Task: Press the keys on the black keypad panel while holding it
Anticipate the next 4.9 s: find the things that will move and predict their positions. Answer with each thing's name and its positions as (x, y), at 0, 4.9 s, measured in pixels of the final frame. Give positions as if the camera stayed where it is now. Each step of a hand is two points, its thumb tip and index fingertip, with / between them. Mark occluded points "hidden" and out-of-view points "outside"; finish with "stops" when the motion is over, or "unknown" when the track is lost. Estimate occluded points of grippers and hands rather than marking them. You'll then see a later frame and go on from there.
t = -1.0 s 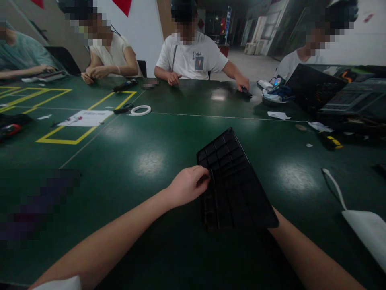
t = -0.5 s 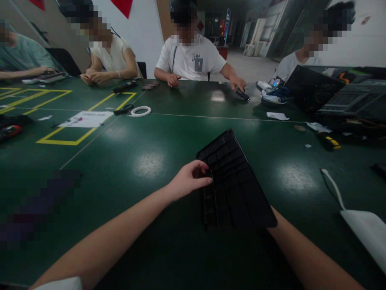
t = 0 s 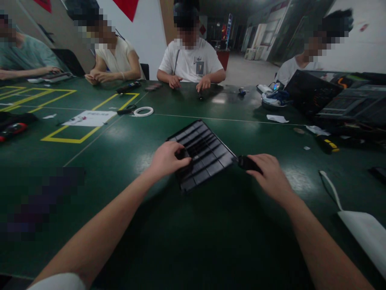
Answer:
black keypad panel: (201, 155) (214, 170)
left hand: (190, 159)/(185, 154) (205, 172)/(201, 164)
right hand: (250, 170)/(247, 159) (217, 175)/(213, 164)

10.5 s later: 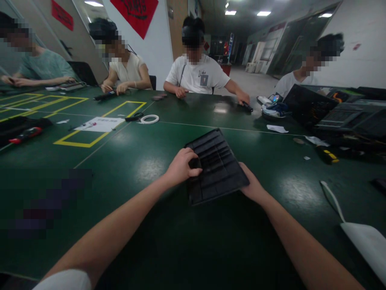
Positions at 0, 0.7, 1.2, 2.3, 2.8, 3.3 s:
black keypad panel: (214, 168) (129, 139) (129, 140) (129, 141) (130, 139) (197, 146)
small black handheld device: hidden (290, 164) (290, 165) (290, 165) (289, 165) (246, 164)
left hand: (200, 169)/(198, 159) (130, 141)/(117, 145) (119, 150)/(118, 146) unknown
right hand: (230, 178)/(229, 167) (285, 165)/(301, 167) (289, 162)/(304, 164) (288, 163)/(299, 164) (285, 165)/(296, 165) (243, 171)/(245, 160)

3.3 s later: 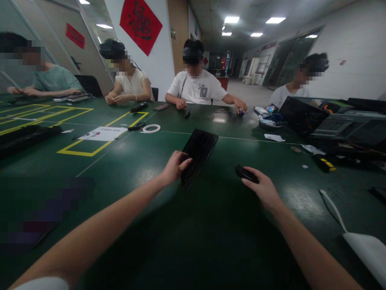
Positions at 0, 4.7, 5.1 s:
black keypad panel: (198, 155) (213, 171) (164, 149)
small black handheld device: (246, 173) (251, 178) (284, 176)
left hand: (190, 160)/(187, 159) (201, 173)/(197, 165) (163, 150)/(154, 151)
right hand: (243, 180)/(245, 169) (247, 184)/(244, 172) (281, 178)/(288, 174)

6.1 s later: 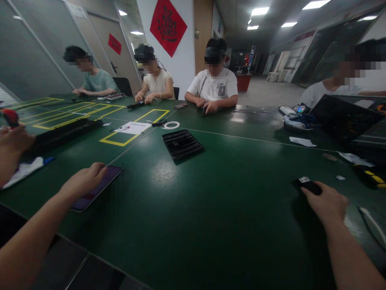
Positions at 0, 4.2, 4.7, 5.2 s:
black keypad panel: (183, 145) (251, 193) (251, 193) (232, 172)
small black handheld device: (309, 185) hidden hidden (268, 185)

